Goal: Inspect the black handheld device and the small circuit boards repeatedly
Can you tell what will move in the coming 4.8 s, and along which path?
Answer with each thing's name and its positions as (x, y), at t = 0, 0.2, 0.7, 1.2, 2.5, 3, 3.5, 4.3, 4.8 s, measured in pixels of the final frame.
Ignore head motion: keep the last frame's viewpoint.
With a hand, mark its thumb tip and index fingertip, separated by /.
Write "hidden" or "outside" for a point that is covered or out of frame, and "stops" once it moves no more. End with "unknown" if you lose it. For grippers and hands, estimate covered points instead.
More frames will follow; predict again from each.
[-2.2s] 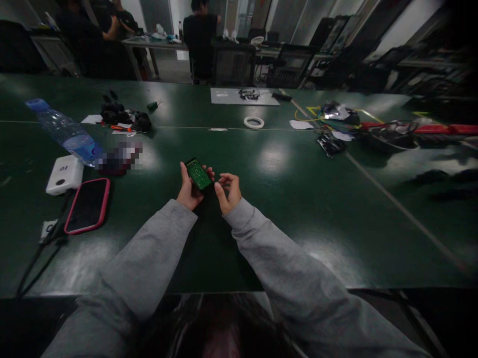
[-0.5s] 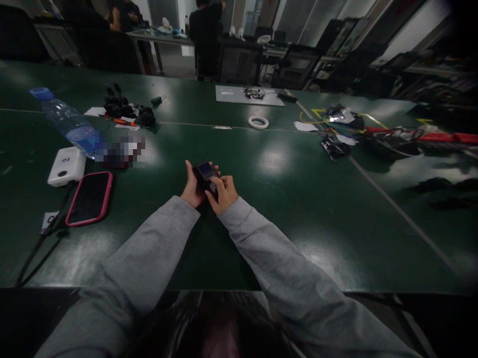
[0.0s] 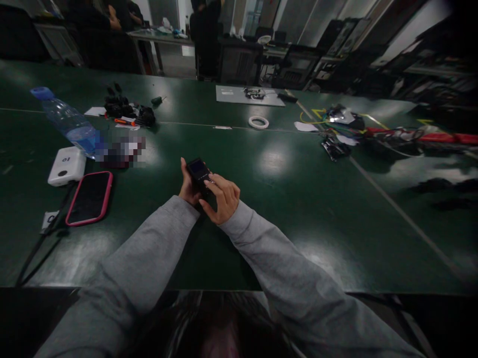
black plastic device casing: (200, 175) (199, 174) (199, 175) (205, 177) hidden (201, 173) (217, 172) (218, 169) (232, 170)
green circuit board with small screen: hidden hidden hidden (204, 175) hidden hidden hidden (202, 164) (199, 166)
right hand: (201, 200)/(204, 183) (199, 203)/(200, 184) (204, 203)/(202, 182) (202, 195)/(213, 173) (207, 198)/(213, 173) (197, 200)/(211, 167) (212, 185)/(223, 170) (217, 185)/(229, 160) (231, 175)/(239, 162)

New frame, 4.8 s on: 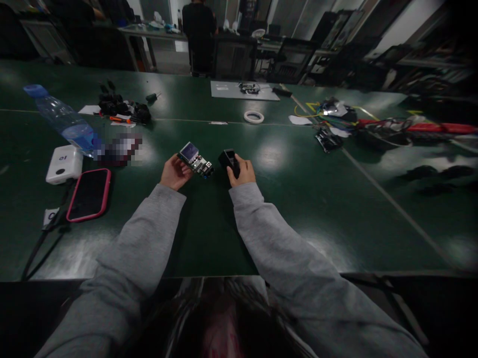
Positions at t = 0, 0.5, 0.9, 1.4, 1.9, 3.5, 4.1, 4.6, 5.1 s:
black plastic device casing: (229, 163) (232, 167) (232, 167) (228, 166) (222, 169) (366, 177) stops
green circuit board with small screen: (196, 160) (203, 162) (209, 161) (196, 166) (199, 167) (201, 167) (219, 159) (245, 170) (362, 168)
left hand: (182, 152)/(180, 161) (190, 155)/(187, 162) (188, 147)/(192, 160) (185, 148)/(199, 156) (188, 149)/(202, 157) (185, 151)/(205, 157) (191, 144)/(219, 148) (220, 159)/(238, 162) (215, 161)/(229, 164)
right hand: (228, 168)/(235, 156) (200, 179)/(210, 156) (217, 164)/(209, 168) (224, 174)/(231, 158) (233, 159)/(221, 172) (214, 183)/(212, 172) (215, 175)/(231, 152) (237, 171)/(244, 168) (361, 167)/(362, 161)

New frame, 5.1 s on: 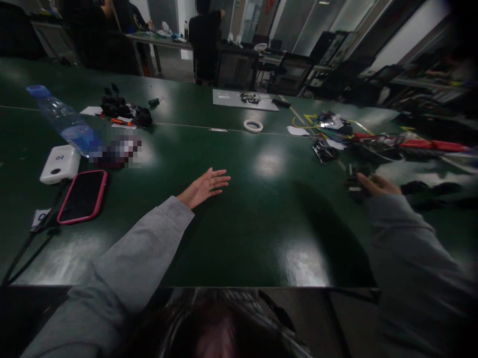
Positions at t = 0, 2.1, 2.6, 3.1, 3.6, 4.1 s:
black plastic device casing: (357, 192) (357, 192) (357, 192) (313, 176) (207, 180) (210, 177)
left hand: (211, 168)/(226, 172) (220, 179)/(226, 180) (220, 180)/(226, 181) (217, 175)/(222, 175) (215, 181)/(213, 175) (212, 180)/(210, 174)

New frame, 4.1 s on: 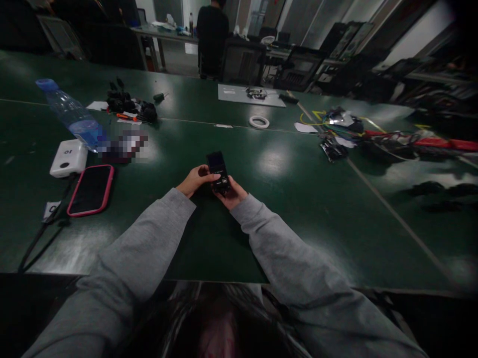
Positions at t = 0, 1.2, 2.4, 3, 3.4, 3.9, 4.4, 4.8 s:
black plastic device casing: (219, 172) (218, 172) (216, 172) (225, 171) (209, 180) (210, 177) (208, 178) (214, 175)
green circuit board with small screen: hidden hidden hidden (230, 163) (213, 176) (212, 175) (212, 176) (211, 171)
left hand: (218, 176)/(216, 170) (218, 179)/(214, 170) (217, 178)/(215, 171) (210, 160)/(216, 161) stops
right hand: (228, 177)/(222, 175) (225, 181)/(222, 173) (222, 184)/(217, 178) (225, 177)/(238, 159) (205, 193)/(219, 165) (217, 183)/(223, 171) (215, 186)/(222, 170) (218, 181)/(229, 165)

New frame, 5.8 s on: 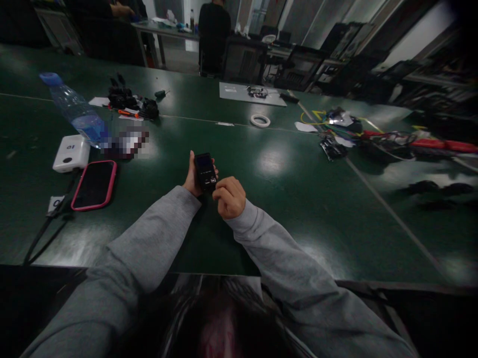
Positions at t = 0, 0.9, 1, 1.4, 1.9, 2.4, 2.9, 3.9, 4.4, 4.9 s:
black plastic device casing: (205, 172) (206, 172) (207, 172) (232, 152) (229, 162) (221, 168) (220, 169) hidden hidden (372, 191)
green circuit board with small screen: (206, 171) (207, 169) (207, 169) (202, 168) stops
left hand: (191, 151)/(212, 161) (190, 149)/(214, 162) (185, 150)/(214, 159) (186, 148)/(209, 152) (184, 149)/(208, 150) (180, 151)/(206, 149) (182, 152)/(208, 150) (180, 151)/(202, 149) stops
right hand: (218, 191)/(212, 197) (200, 185)/(214, 165) (203, 183)/(213, 165) (232, 170)/(241, 151) (237, 162)/(225, 165) (230, 164)/(224, 167) (230, 166)/(227, 170) unknown

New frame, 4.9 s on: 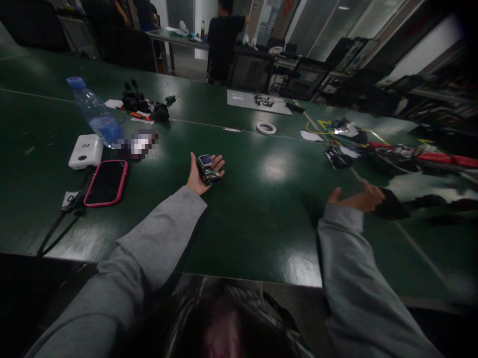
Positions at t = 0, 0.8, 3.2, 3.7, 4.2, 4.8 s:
black plastic device casing: (391, 205) (391, 205) (391, 205) hidden hidden (230, 174)
green circuit board with small screen: (208, 169) (220, 168) hidden hidden hidden hidden
left hand: (193, 153)/(213, 154) (199, 150)/(224, 154) (211, 152)/(230, 158) (212, 153)/(230, 158) (216, 155)/(230, 160) (234, 178)/(230, 172)

